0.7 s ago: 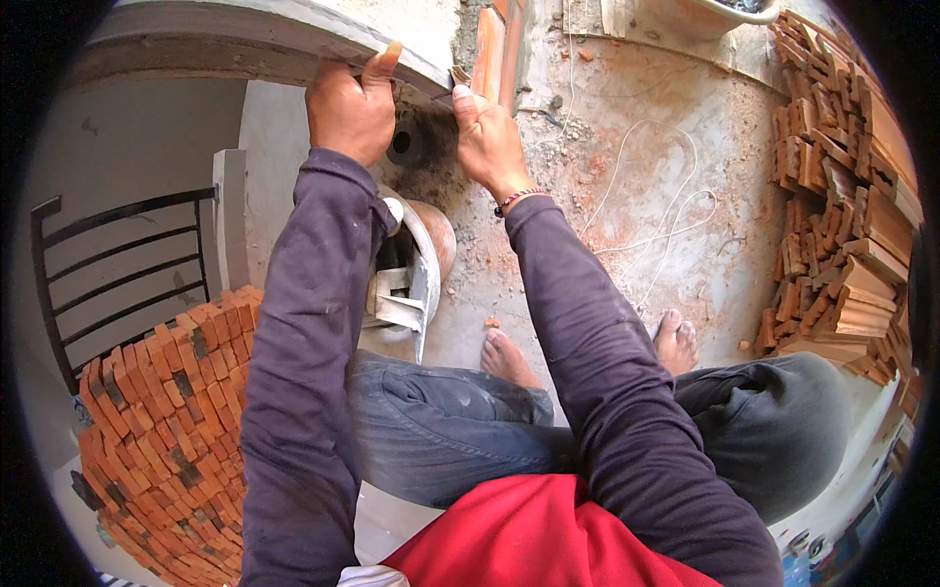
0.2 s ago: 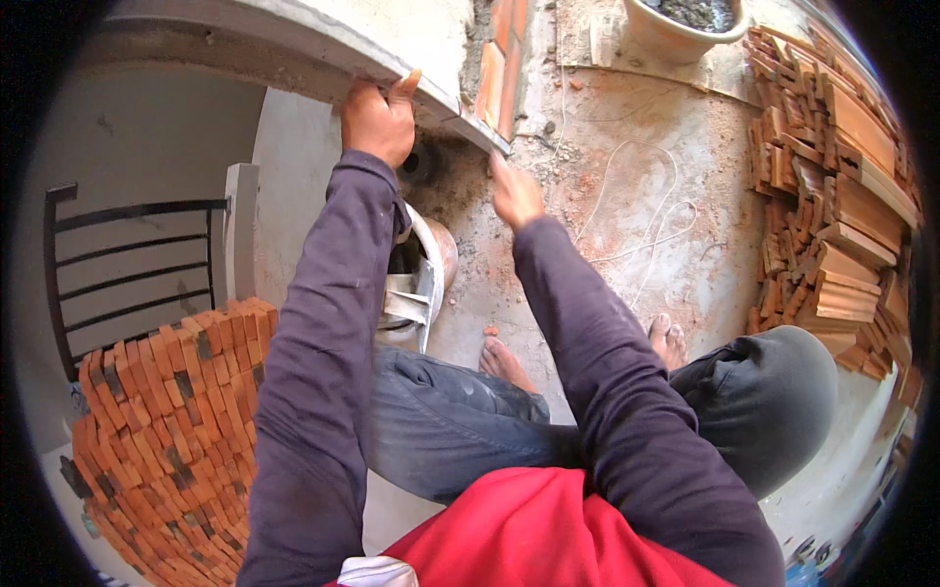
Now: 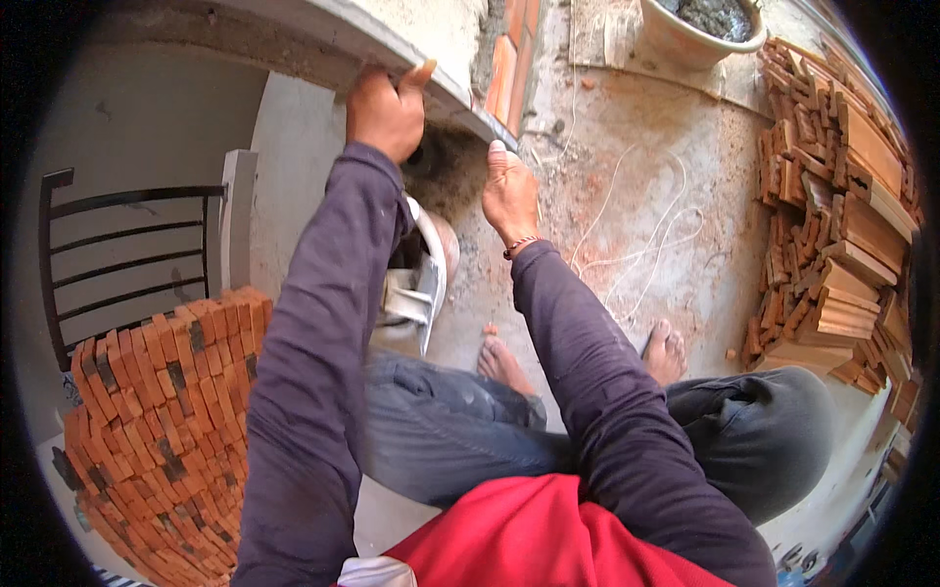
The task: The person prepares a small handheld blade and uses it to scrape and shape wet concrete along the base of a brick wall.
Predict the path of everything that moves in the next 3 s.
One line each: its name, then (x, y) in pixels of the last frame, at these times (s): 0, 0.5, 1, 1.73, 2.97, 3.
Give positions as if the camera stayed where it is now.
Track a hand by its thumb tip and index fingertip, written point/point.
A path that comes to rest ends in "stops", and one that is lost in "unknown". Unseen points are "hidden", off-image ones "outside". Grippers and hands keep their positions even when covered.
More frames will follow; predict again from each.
small metal blade: (493, 136) (467, 109) (474, 120) (469, 108) (508, 170) (502, 158)
right hand: (489, 160)/(486, 173) (468, 124)/(463, 138) (482, 143)/(481, 158) (475, 121)/(476, 147) (511, 175)/(509, 193) (506, 167)/(504, 186)

